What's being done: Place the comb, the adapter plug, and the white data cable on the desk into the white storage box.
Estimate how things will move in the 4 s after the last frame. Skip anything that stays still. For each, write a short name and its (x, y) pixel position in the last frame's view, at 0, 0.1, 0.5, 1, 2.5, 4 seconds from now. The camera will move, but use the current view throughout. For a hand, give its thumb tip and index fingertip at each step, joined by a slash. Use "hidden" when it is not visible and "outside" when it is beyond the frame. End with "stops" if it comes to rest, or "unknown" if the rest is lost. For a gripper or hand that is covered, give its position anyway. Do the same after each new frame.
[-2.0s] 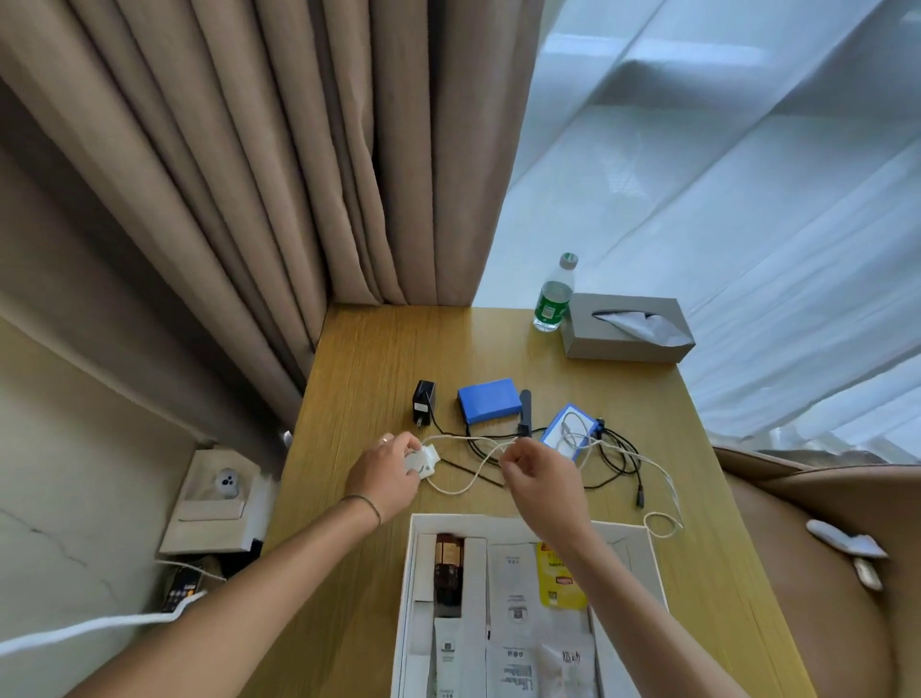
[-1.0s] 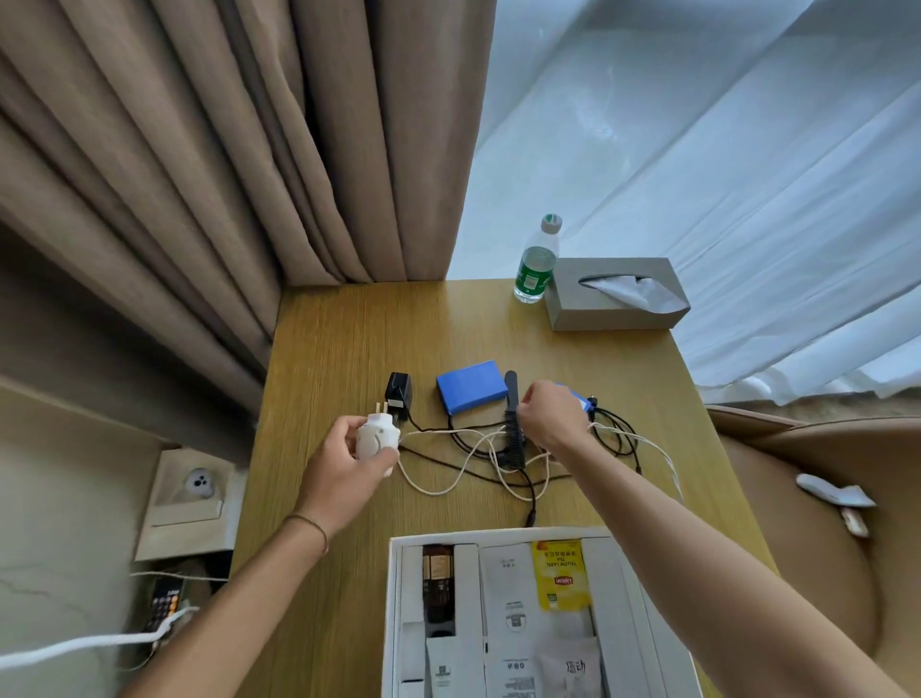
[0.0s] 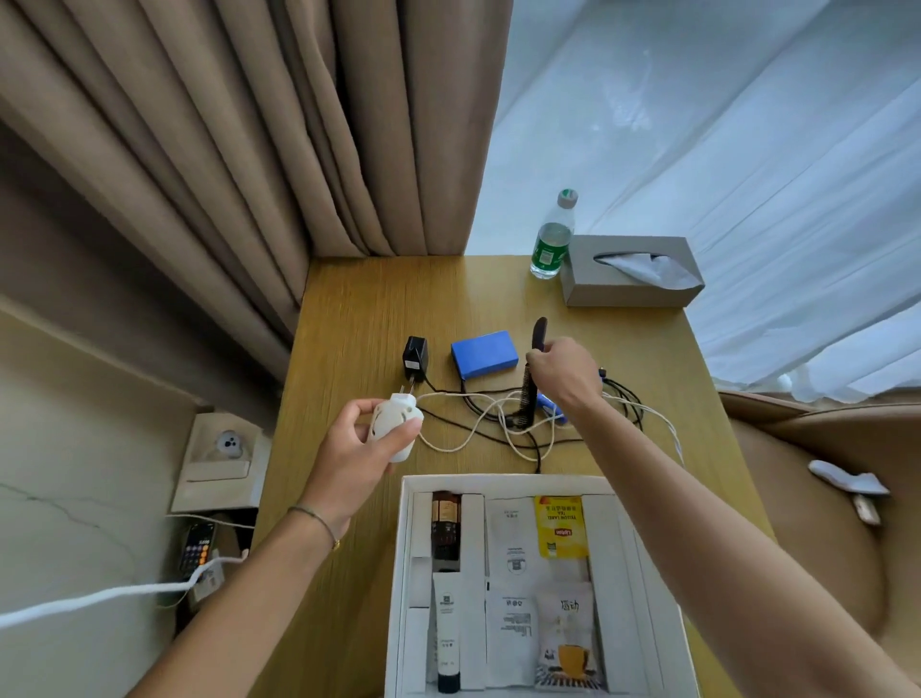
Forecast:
black comb: (531, 374) (528, 385) (482, 534) (470, 574) stops
white adapter plug: (396, 425) (399, 431) (393, 474) (392, 542) (554, 513) (559, 529)
white data cable: (489, 410) (489, 410) (489, 410) (489, 410) (489, 410) (600, 392)
left hand: (416, 416)/(394, 401) (418, 420)/(397, 407) (398, 458)/(390, 451) (398, 528)/(375, 511) (575, 509)/(548, 500) (666, 426)/(683, 419)
right hand: (536, 355)/(534, 368) (530, 362)/(528, 379) (483, 507)/(481, 525) (470, 550)/(485, 568) (595, 530)/(582, 530) (693, 411)/(694, 403)

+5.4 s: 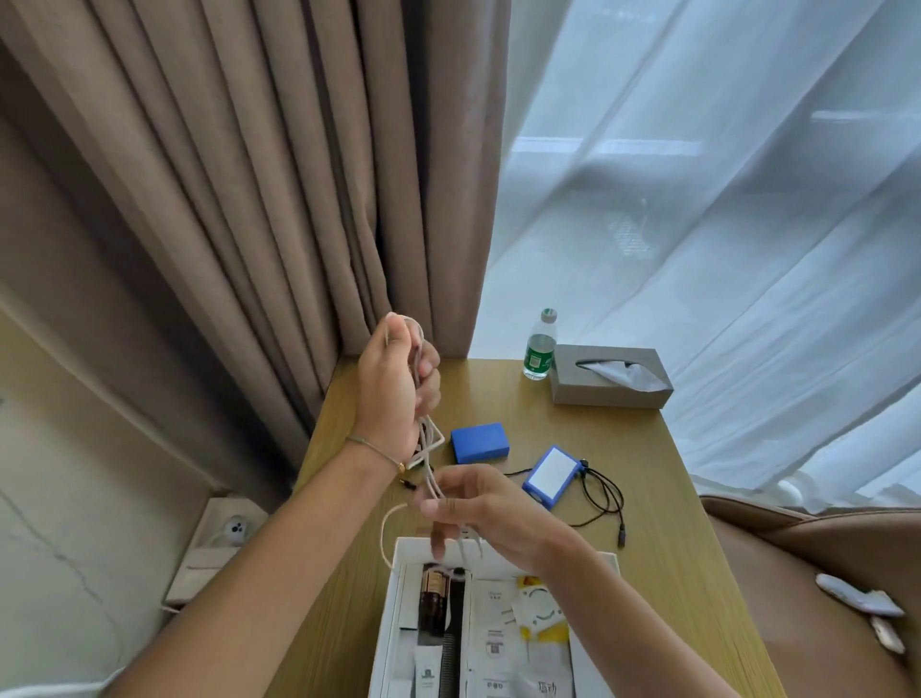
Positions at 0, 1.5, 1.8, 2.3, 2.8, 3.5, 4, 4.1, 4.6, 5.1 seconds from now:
white data cable: (426, 439) (379, 471) (452, 463) (409, 458) (440, 470) (423, 492) (428, 544) (452, 560) (474, 616) (476, 579)
left hand: (396, 314)/(420, 347) (375, 390)/(383, 386) (487, 490)/(450, 509) (404, 399)/(405, 442) (486, 501)/(479, 476) (425, 425)/(443, 473) (457, 484)/(462, 502) (484, 515)/(491, 530) (507, 568)/(504, 614) (502, 583)/(494, 600)
right hand: (418, 502)/(416, 509) (471, 491)/(480, 520) (479, 412)/(484, 455) (434, 473)/(441, 528) (490, 499)/(495, 536) (465, 523)/(457, 562) (491, 532)/(489, 534) (485, 535)/(486, 539) (545, 543)/(537, 543) (573, 618)/(560, 619)

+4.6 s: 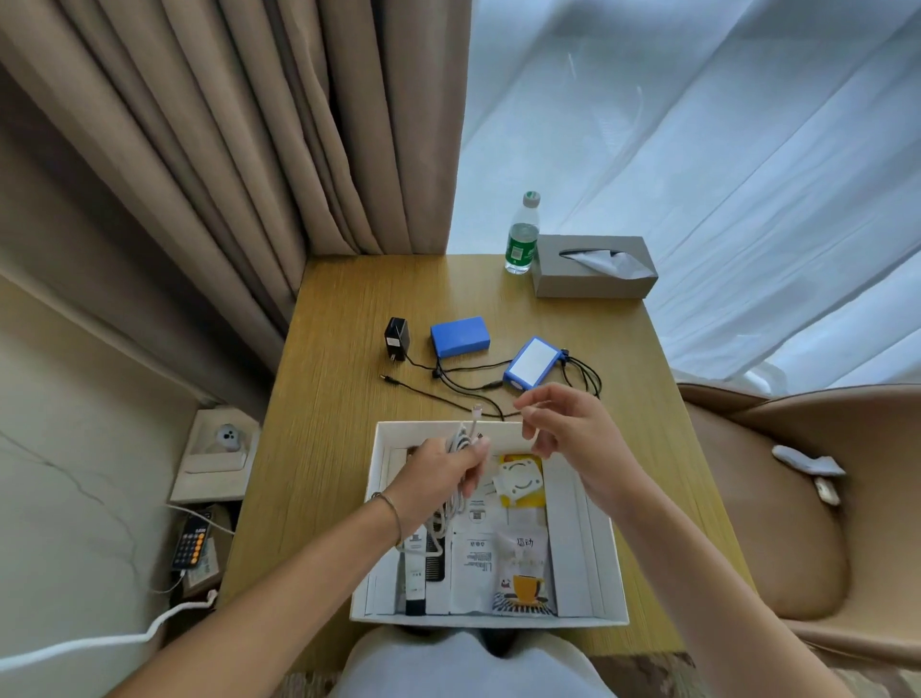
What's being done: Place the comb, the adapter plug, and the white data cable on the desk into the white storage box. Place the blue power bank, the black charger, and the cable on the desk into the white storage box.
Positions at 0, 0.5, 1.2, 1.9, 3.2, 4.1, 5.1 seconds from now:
white data cable: (455, 482) (459, 457) (486, 473) (485, 498) stops
blue power bank with white label: (532, 363) (532, 363) (532, 363) (555, 351) (545, 332) (498, 520) (506, 589)
left hand: (486, 438)/(483, 477) (483, 458)/(476, 473) (509, 474)/(461, 434) (542, 366)/(543, 343) (552, 329)/(515, 314) (431, 365)/(438, 361) (491, 479)/(485, 518)
right hand: (523, 412)/(514, 412) (549, 479)/(536, 480) (551, 466)/(537, 464) (601, 373)/(594, 363) (540, 368)/(551, 345) (523, 528)/(514, 493) (531, 545)/(531, 539)

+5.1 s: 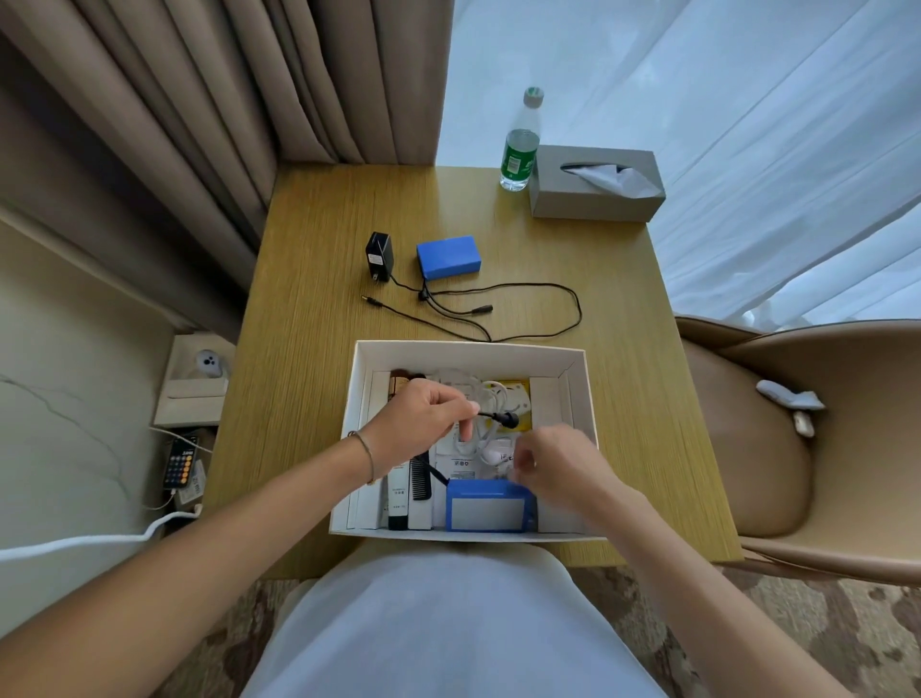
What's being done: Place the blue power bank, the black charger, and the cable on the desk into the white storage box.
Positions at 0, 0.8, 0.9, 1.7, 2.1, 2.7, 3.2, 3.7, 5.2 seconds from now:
plain blue power bank: (449, 258) (449, 258) (449, 258) (449, 258) (449, 258) (452, 254) (449, 262) (454, 221) (496, 362)
left hand: (476, 400)/(469, 438) (478, 415)/(473, 397) (469, 428)/(472, 409) (459, 420)/(470, 403) (450, 327)/(467, 312) (434, 262)/(441, 240) (442, 275)/(437, 244) (460, 237)/(457, 189) (400, 322)/(416, 353)
right hand: (515, 467)/(515, 461) (533, 446)/(529, 452) (533, 446)/(529, 448) (508, 399)/(516, 416) (507, 321)/(505, 329) (501, 277)/(493, 276) (527, 278)/(517, 278) (521, 262)/(512, 257) (491, 368)/(488, 348)

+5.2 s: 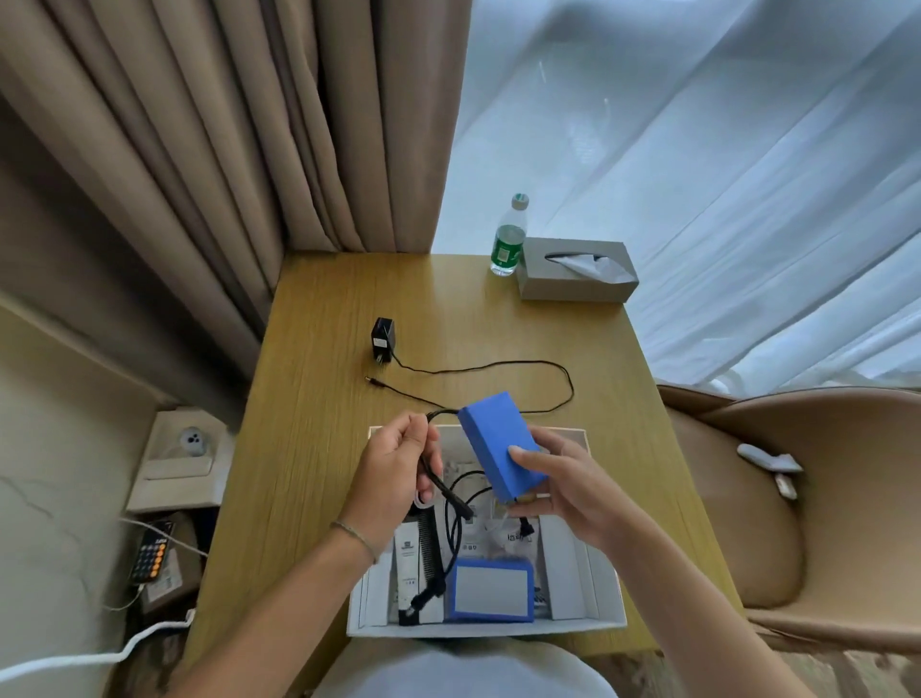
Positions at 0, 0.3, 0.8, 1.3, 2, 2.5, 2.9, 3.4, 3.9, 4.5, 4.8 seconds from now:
plain blue power bank: (504, 445) (484, 477) (473, 475) stops
black charger with cable: (383, 338) (383, 338) (383, 338) (383, 338) (383, 338) (382, 340) (386, 344) (359, 359) (404, 392) (461, 331) (464, 359)
left hand: (420, 414)/(435, 444) (421, 471)/(433, 489) (429, 507)/(438, 508) (452, 530)/(437, 551) (423, 415)/(424, 414) (372, 343)/(385, 318) (390, 333)/(388, 332) (357, 273)/(358, 300) (309, 274)/(323, 301) (371, 264)/(386, 289) (417, 285)/(419, 279)
right hand: (506, 455)/(499, 434) (489, 481)/(501, 480) (496, 480)/(506, 455) (517, 533)/(519, 537) (494, 410)/(491, 393) (430, 355)/(417, 350) (418, 356)/(410, 330) (406, 309)/(400, 334) (395, 376)/(381, 391) (473, 331)/(454, 325) (478, 347)/(462, 346)

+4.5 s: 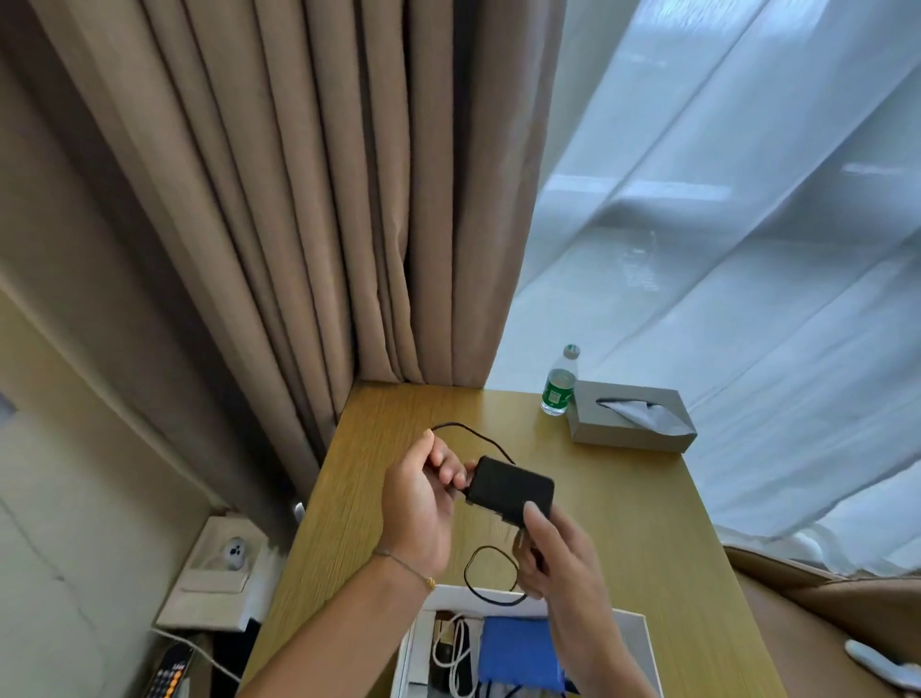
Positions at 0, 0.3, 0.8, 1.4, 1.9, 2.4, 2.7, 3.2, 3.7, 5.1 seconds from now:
black charger with cable: (509, 492) (512, 521) (462, 505) (492, 604) (487, 551) (502, 635) (492, 527) (501, 616) (470, 612) (523, 648)
left hand: (432, 433)/(444, 463) (472, 462)/(474, 448) (478, 505)/(472, 526) (495, 617)/(484, 595) (480, 568)/(472, 556) (492, 643)/(492, 620) (481, 553)/(477, 537) (486, 639)/(491, 612) (459, 623)/(454, 604) (483, 659)/(496, 654)
right hand: (522, 512)/(504, 497) (526, 525)/(510, 519) (533, 569)/(508, 584) (507, 558)/(526, 590) (490, 612)/(493, 661) (523, 563)/(534, 602) (490, 598)/(486, 652) (519, 562)/(528, 603) (500, 670)/outside (543, 657)/(534, 656)

